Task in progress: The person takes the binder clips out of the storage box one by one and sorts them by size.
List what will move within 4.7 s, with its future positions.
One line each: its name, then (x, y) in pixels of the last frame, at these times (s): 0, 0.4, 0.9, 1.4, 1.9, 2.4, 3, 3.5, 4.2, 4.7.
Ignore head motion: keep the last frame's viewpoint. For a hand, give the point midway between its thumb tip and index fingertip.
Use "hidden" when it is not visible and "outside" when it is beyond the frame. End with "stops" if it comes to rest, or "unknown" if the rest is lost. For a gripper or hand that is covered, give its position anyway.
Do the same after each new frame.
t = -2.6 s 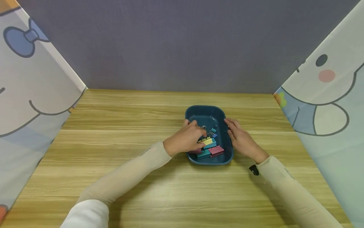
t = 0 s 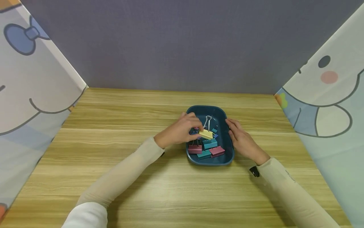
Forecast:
large yellow binder clip: (206, 134) (199, 129) (186, 126) (172, 123) (169, 126) (170, 127) stops
left hand: (202, 136) (193, 131) (181, 127) (166, 126) (163, 127) (165, 128) (163, 132) stops

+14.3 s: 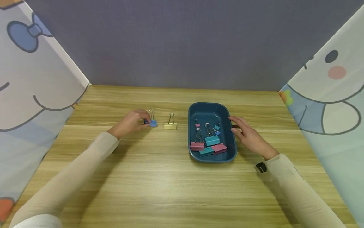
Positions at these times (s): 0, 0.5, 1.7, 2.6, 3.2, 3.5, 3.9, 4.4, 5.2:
large pink binder clip: (197, 146) (197, 146) (197, 146) (197, 146) (197, 146) (200, 146) (200, 146) (201, 145) (204, 137)
left hand: (147, 126) (150, 129) (163, 125) (200, 143) (199, 151) (197, 151) (197, 150) (198, 148) (201, 140)

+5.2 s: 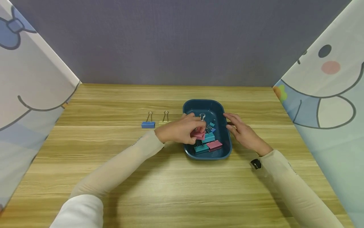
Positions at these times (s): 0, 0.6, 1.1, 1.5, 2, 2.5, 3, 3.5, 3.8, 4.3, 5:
large pink binder clip: (199, 136) (197, 132) (196, 132) (193, 130) (189, 127) (173, 121) (151, 120) (139, 121) (131, 122) (132, 126) (132, 126)
left hand: (196, 139) (196, 136) (194, 135) (191, 133) (186, 131) (168, 126) (145, 125) (135, 126) (126, 126) (128, 130) (130, 127)

